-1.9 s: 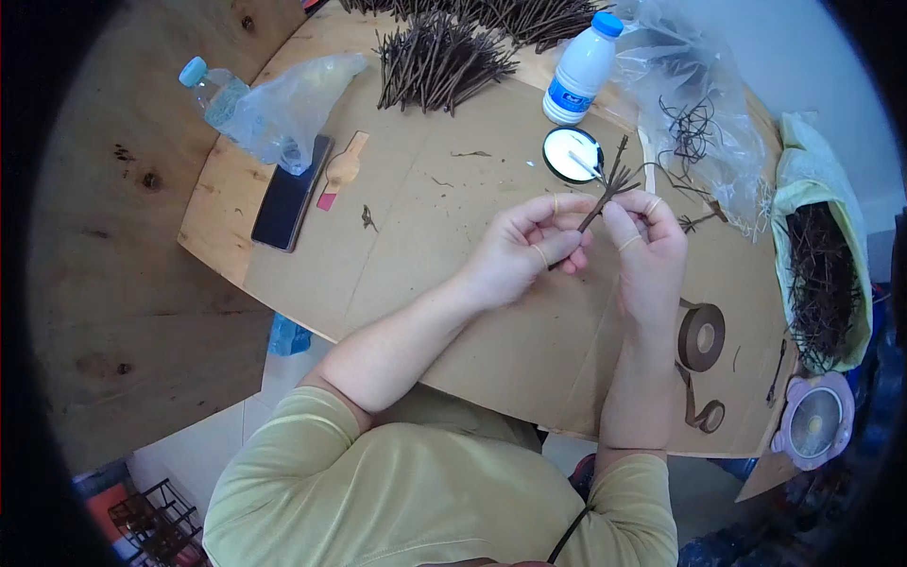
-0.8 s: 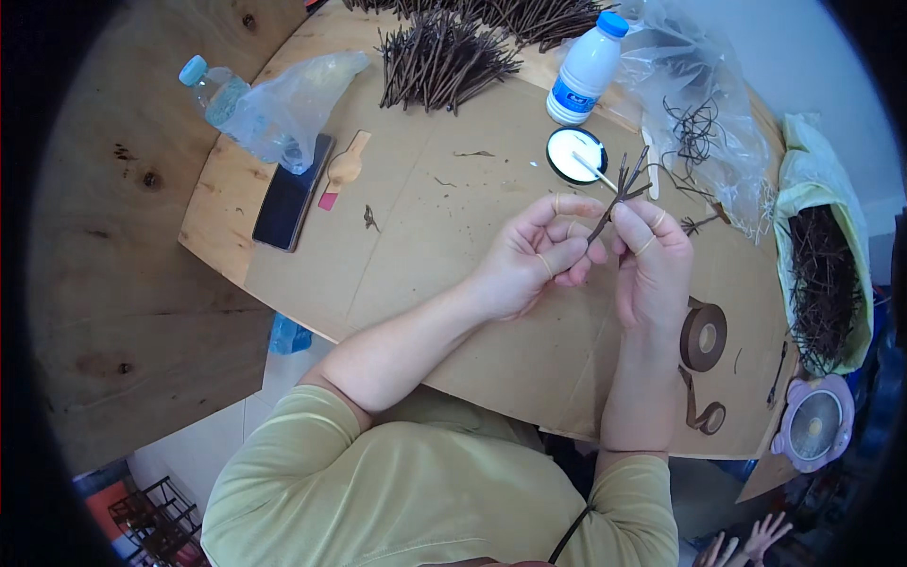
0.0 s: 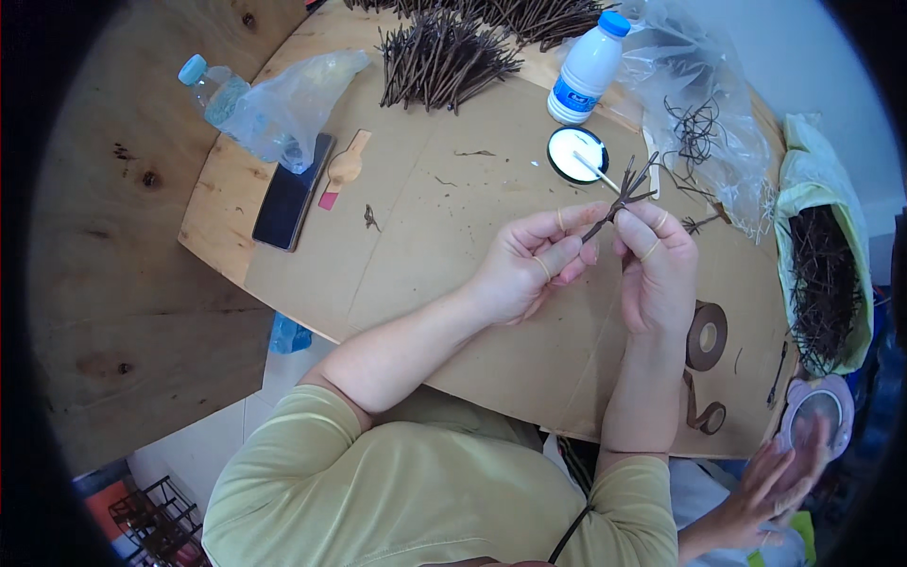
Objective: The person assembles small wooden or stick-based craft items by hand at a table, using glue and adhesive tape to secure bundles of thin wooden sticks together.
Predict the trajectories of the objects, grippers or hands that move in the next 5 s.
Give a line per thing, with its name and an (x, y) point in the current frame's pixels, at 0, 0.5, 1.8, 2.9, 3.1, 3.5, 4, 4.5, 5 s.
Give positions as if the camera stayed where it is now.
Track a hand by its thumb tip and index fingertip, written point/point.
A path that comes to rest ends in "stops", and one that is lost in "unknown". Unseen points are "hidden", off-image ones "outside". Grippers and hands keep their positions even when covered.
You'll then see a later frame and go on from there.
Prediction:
brown branched twig stem: (609, 215) (608, 219) (603, 213) (565, 245) (557, 239) stops
left hand: (582, 244)/(599, 203) (578, 244)/(596, 205) (579, 242)/(595, 206) (571, 228)/(566, 193) (562, 214)/(562, 196) (558, 210)/(566, 191) (553, 210)/(582, 184) (561, 217)/(558, 169) (550, 213)/(570, 167)
right hand: (625, 221)/(627, 208) (622, 227)/(618, 212) (619, 222)/(615, 209) (575, 245)/(579, 240) (578, 247)/(579, 248) (577, 246)/(574, 245) (573, 248)/(557, 246) (571, 243)/(568, 247) (569, 246)/(555, 242)

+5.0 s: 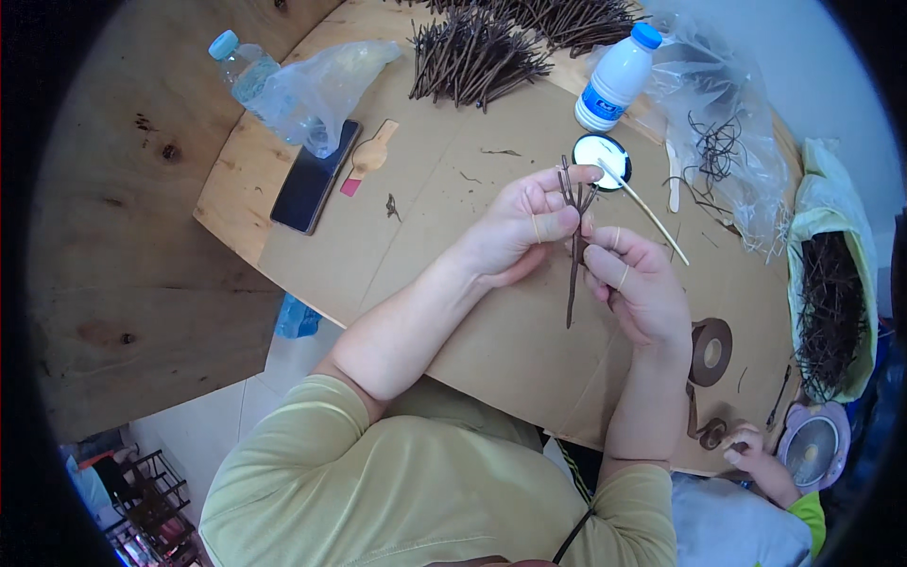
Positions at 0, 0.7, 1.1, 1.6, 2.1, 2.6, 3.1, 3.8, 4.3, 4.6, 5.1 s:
large brown tape roll: (711, 352) (705, 355) (706, 349) (703, 351) (709, 353) (706, 354) (706, 349) (712, 364) (727, 372) (724, 366) (720, 362)
left hand: (576, 215)/(596, 173) (584, 216)/(582, 181) (578, 215)/(597, 179) (590, 216)/(586, 176) (583, 214)/(592, 176) (583, 225)/(586, 187) (570, 212)/(588, 177) (565, 211)/(608, 183) (596, 244)/(594, 235) (583, 253)/(591, 248) (585, 262)/(593, 245)
right hand: (591, 250)/(577, 245) (587, 243)/(582, 247) (583, 251)/(574, 248) (586, 237)/(583, 236) (587, 255)/(577, 245) (584, 247)/(579, 249) (585, 259)/(574, 245) (578, 255)/(565, 250) (583, 275)/(577, 265) (577, 291)/(566, 279) (577, 286)/(572, 277)

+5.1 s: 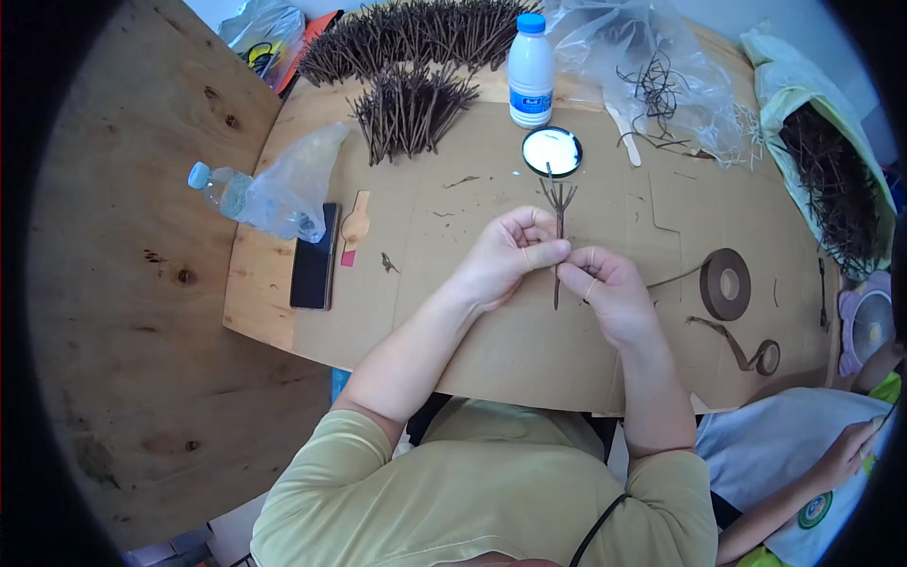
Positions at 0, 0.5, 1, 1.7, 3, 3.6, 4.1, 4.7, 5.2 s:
brown branched twig stem: (560, 237) (556, 238) (564, 232) (549, 238) (563, 222) (558, 224) (553, 223) (554, 228) (521, 272)
left hand: (559, 246)/(562, 228) (551, 237)/(570, 218) (559, 235)/(570, 212) (551, 237)/(562, 217) (562, 241)/(569, 222) (558, 240)/(573, 216) (559, 247)/(570, 227) (552, 257)/(574, 221) (553, 242)/(566, 254)
right hand: (564, 270)/(558, 265) (572, 276)/(560, 266) (571, 269)/(560, 267) (564, 282)/(553, 275) (568, 275)/(560, 275) (569, 277)/(560, 278) (572, 279)/(561, 278) (569, 287)/(560, 282) (583, 267)/(585, 254)

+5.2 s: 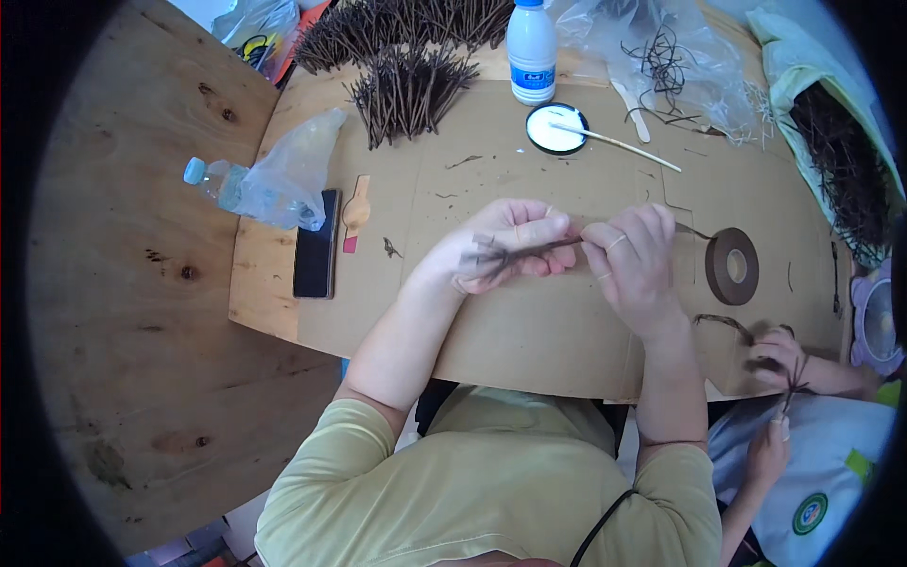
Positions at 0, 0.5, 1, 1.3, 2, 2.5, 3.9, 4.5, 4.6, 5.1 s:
brown branched twig stem: (527, 252) (530, 250) (520, 233) (515, 234) (512, 234) (512, 243) (458, 209) (538, 263) (546, 260) (559, 252)
wooden glue applicator stick: (621, 145) (621, 145) (599, 139) (596, 162) (610, 138) (620, 143) stops
left hand: (560, 221)/(574, 233) (553, 216)/(564, 202) (529, 193)/(541, 182) (525, 192)/(539, 182) (523, 193)/(537, 183) (526, 199)/(541, 189) (511, 197)/(516, 171) (549, 221)/(539, 188) (552, 221)/(540, 189) (547, 216)/(534, 189)
right hand: (593, 247)/(595, 232) (604, 223)/(614, 209) (627, 148)/(624, 142) (630, 160)/(623, 156) (634, 144)/(630, 139) (580, 178)/(573, 164) (584, 224)/(577, 220) (548, 275)/(563, 239) (535, 286)/(549, 255) (561, 271)/(560, 261)

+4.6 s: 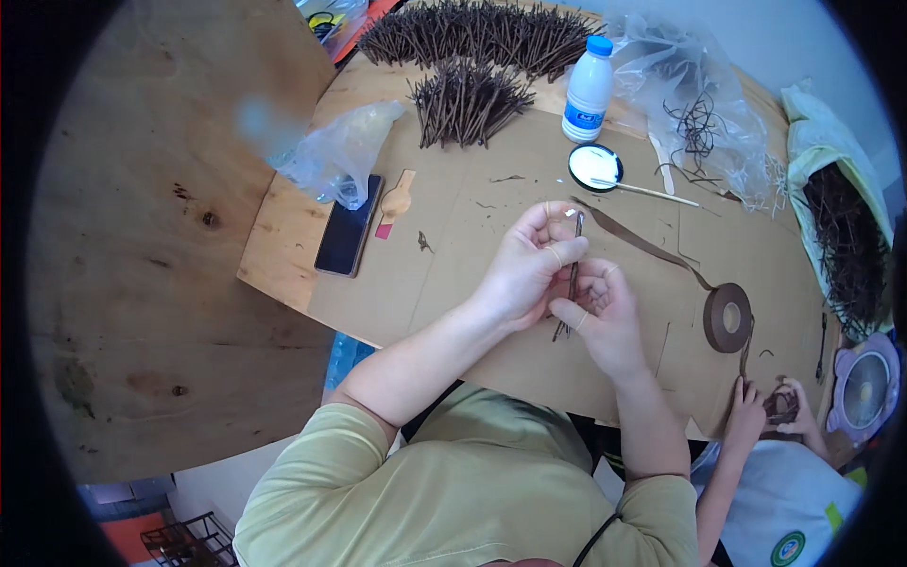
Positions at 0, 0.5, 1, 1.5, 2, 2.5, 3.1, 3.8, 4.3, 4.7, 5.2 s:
brown branched twig stem: (572, 278) (585, 273) (587, 271) (580, 274) (578, 275) (566, 280) (510, 125) hidden hidden hidden hidden
tangled clump of brown twigs: hidden hidden hidden hidden hidden hidden hidden hidden (832, 207) (821, 210) (805, 225)
left hand: (586, 244)/(579, 215) (583, 239)/(576, 214) (586, 238)/(580, 211) (584, 241)/(581, 214) (584, 240)/(578, 220) (580, 242)/(581, 224) (482, 178)/(489, 184) (491, 181)/(486, 174) (493, 191)/(482, 175) (500, 191)/(493, 178) (507, 188)/(504, 178)
right hand: (556, 300)/(573, 275) (582, 291)/(582, 282) (586, 296)/(579, 277) (583, 295)/(580, 282) (578, 297)/(579, 280) (571, 296)/(568, 277) (524, 118)/(523, 114) (789, 129)/(795, 130) (832, 209)/(858, 241) (814, 208)/(817, 209) (801, 220)/(800, 221)

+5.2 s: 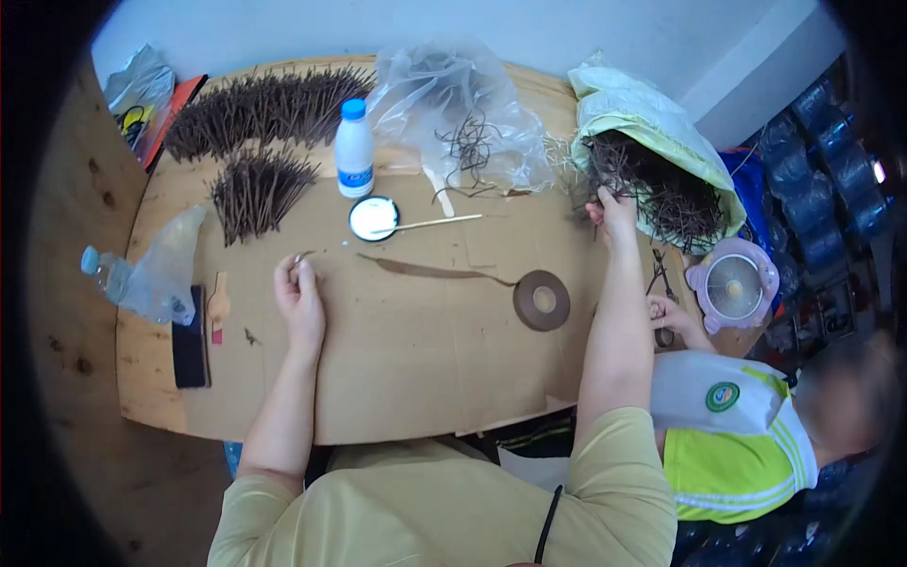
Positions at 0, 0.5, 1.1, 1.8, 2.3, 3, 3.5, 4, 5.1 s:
tangled clump of brown twigs: (607, 191) (583, 219) (583, 220) (575, 221) (578, 223) (564, 213) (572, 213) (584, 214) (586, 233)
left hand: (306, 264)/(302, 256) (503, 243)/(495, 205) (595, 219)/(597, 207) (596, 173)/(589, 177) (592, 199)/(601, 188) (577, 159)/(562, 171) (589, 166)/(591, 183) (589, 169)/(598, 176) (611, 222)/(603, 211)
right hand: (600, 189)/(600, 191) (612, 196)/(611, 197) (598, 209)/(598, 199) (631, 217)/(638, 211) (615, 191)/(630, 185) (643, 205)/(639, 208) (602, 196)/(589, 197) (614, 193)/(597, 183) (619, 196)/(610, 205)

